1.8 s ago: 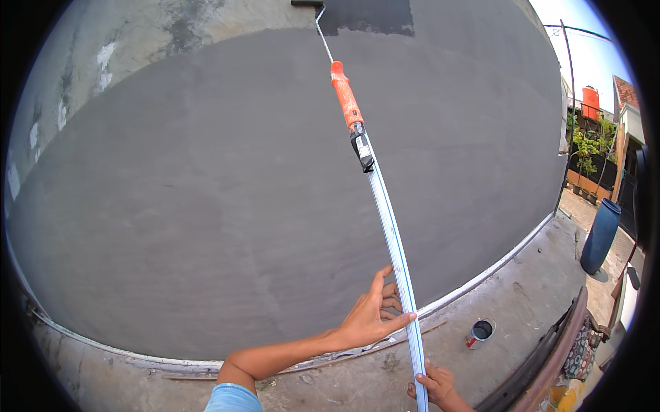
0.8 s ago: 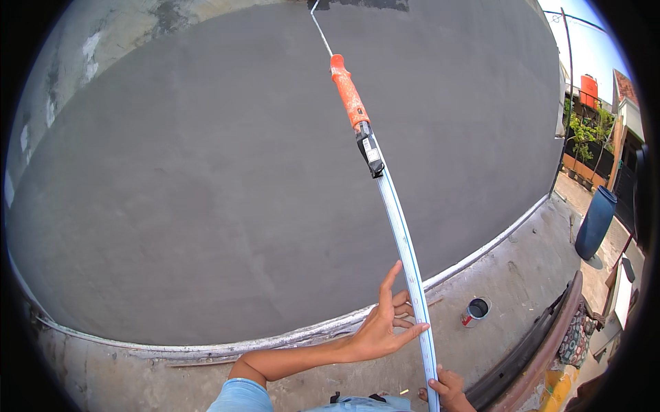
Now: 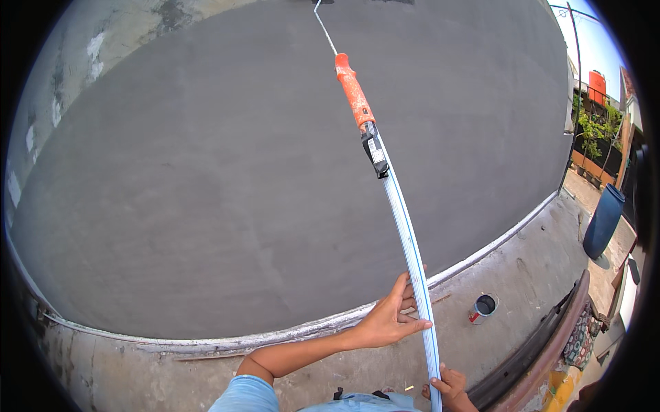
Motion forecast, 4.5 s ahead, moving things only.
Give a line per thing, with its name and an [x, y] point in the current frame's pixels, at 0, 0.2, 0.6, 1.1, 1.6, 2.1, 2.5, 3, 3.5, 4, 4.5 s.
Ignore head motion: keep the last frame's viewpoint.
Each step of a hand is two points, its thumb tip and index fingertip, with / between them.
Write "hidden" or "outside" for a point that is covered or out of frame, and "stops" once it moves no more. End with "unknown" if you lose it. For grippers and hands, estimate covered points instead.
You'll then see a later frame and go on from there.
paint roller with orange handle on white-blue extension pole: [400, 214] [404, 201] [401, 218] [395, 215] [380, 120] outside outside [333, 59] [317, 147] [403, 270] [422, 331]
left hand: [432, 321]/[417, 264] [439, 315]/[426, 255] [432, 326]/[422, 276] [424, 327]/[417, 272] [405, 316]/[382, 264] [393, 341]/[404, 320] [392, 264]/[392, 241] [381, 296]/[382, 291] [358, 336]/[355, 334] [338, 374]/[332, 373] [278, 395]/[271, 395]
right hand: [423, 386]/[431, 381] [427, 379]/[435, 374] [424, 391]/[433, 385] [420, 392]/[420, 391] [408, 321]/[412, 311] [367, 127]/[361, 97] [369, 46]/[365, 19] [367, 215]/[364, 199] [344, 194]/[335, 180] [433, 268]/[438, 245] [414, 330]/[417, 327]

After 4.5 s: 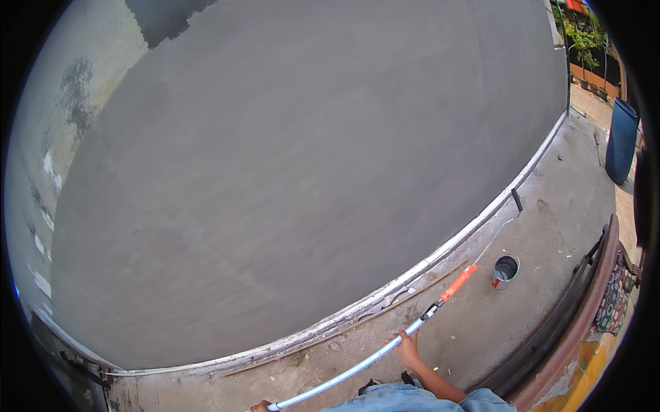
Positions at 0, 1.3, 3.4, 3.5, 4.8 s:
paint roller with orange handle on white-blue extension pole: [410, 330] [452, 297] [446, 296] [445, 297] [442, 307]
left hand: [277, 404]/[272, 404] [333, 357]/[327, 360] [329, 348]/[312, 351] [330, 350]/[313, 353] [326, 375]/[319, 372]
right hand: [399, 331]/[405, 325] [434, 311]/[443, 314] [431, 305]/[438, 310] [430, 305]/[437, 310] [431, 316]/[444, 314]

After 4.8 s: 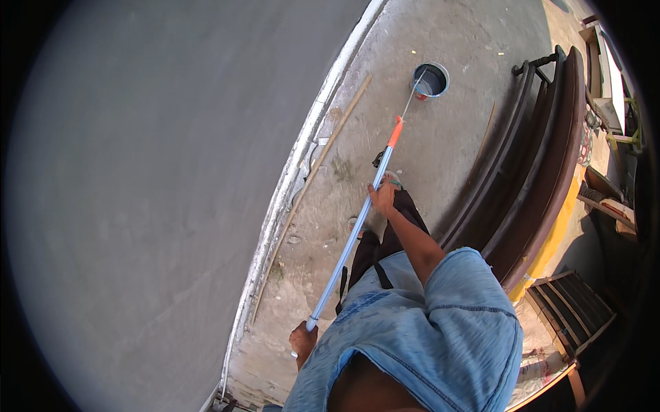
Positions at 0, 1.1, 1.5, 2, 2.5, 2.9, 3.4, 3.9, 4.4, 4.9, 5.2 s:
paint roller with orange handle on white-blue extension pole: [378, 177] [394, 207] [384, 214] [371, 205] [382, 186] [397, 197] [395, 216] [377, 204] [389, 186] [387, 221] [377, 212]
left hand: [315, 327]/[308, 328] [333, 321]/[327, 321] [327, 330]/[321, 330] [324, 323]/[319, 321] [325, 305]/[320, 305] [337, 311]/[331, 311] [339, 328]/[334, 329] [331, 321]/[327, 322] [333, 303]/[328, 304] [336, 333]/[330, 334] [332, 319]/[328, 318]
right hand: [369, 187]/[383, 175] [385, 211]/[397, 210] [373, 225]/[384, 222] [361, 214]/[372, 209] [375, 190]/[384, 187] [388, 203]/[399, 202] [385, 224]/[395, 223] [368, 216]/[377, 210] [380, 193]/[390, 190] [377, 229]/[380, 227] [366, 223]/[365, 220]

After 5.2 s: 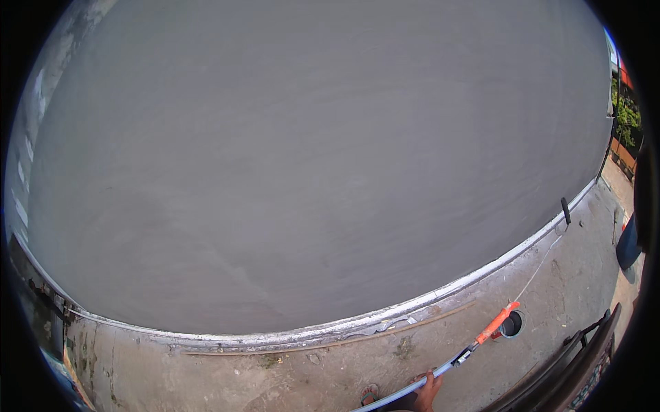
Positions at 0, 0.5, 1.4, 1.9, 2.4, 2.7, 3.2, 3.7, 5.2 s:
paint roller with orange handle on white-blue extension pole: [438, 372] [436, 252] hidden hidden hidden hidden hidden hidden hidden
left hand: outside [354, 381]/[353, 380] [292, 354]/[286, 335] [212, 257]/[230, 239] [177, 160]/[205, 158] [166, 156]/[195, 151] [153, 145]/[186, 138] [182, 280]/[222, 258] outside
right hand: [428, 373]/[426, 372] [385, 354]/[409, 309] [111, 247]/[97, 153] [110, 40]/outside unknown

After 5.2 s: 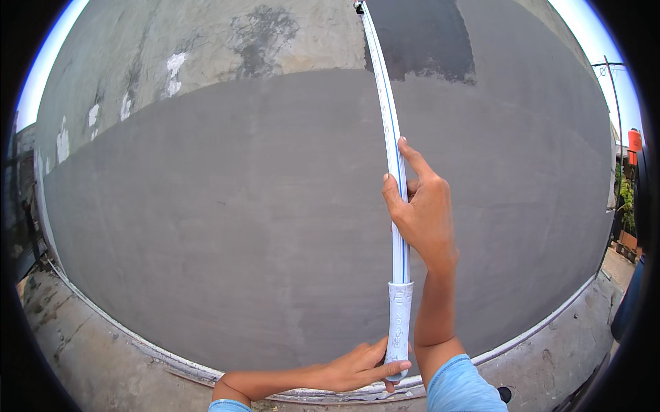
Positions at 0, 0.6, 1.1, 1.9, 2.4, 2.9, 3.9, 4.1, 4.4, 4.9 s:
paint roller with orange handle on white-blue extension pole: [383, 82] [368, 59] [373, 97] [362, 81] [377, 122] [368, 85] [377, 90] [363, 105] [371, 154] [379, 102]
left hand: [408, 356]/[405, 350] [384, 245]/[379, 255] [388, 374]/[384, 366] [369, 270]/[367, 274] [383, 391]/[383, 381] [378, 279]/[372, 283] [386, 316]/[375, 323] [369, 303]/[364, 308] [370, 367]/[363, 370] [389, 339]/[380, 347]
right hand: [394, 178]/[407, 147] [370, 134]/[382, 112] [379, 212]/[393, 179] [361, 167]/[372, 145] [384, 262]/[399, 228] [367, 176]/[378, 153] [374, 174]/[386, 146] [363, 196]/[371, 170] [367, 275]/[377, 247] [383, 188]/[392, 159]

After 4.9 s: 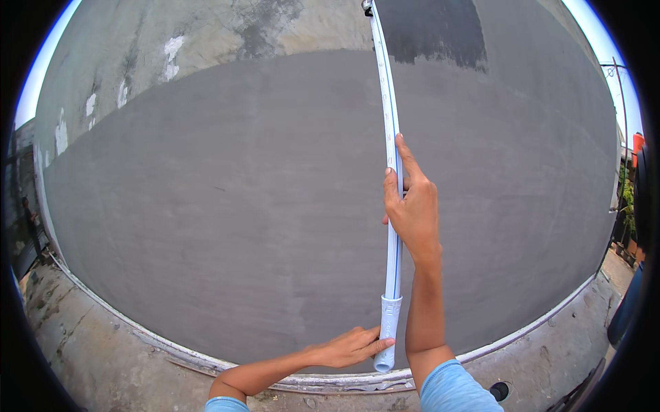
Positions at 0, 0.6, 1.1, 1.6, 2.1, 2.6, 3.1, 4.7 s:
paint roller with orange handle on white-blue extension pole: [386, 80] [377, 126] [393, 108] [378, 115] [382, 170] [383, 123] [378, 206] [371, 176]
left hand: [392, 338]/[382, 345] [378, 364]/[368, 367] [374, 351]/[375, 336] [367, 220]/[361, 221] [389, 264]/[375, 268] [362, 303]/[367, 300] [374, 396]/[370, 386] [375, 224]/[366, 216]
right hand: [390, 175]/[399, 143] [377, 255]/[389, 224] [396, 228]/[407, 191] [379, 250]/[390, 215] [379, 329]/[393, 296] [384, 250]/[396, 217] [372, 341]/[383, 317] [364, 295]/[375, 270]

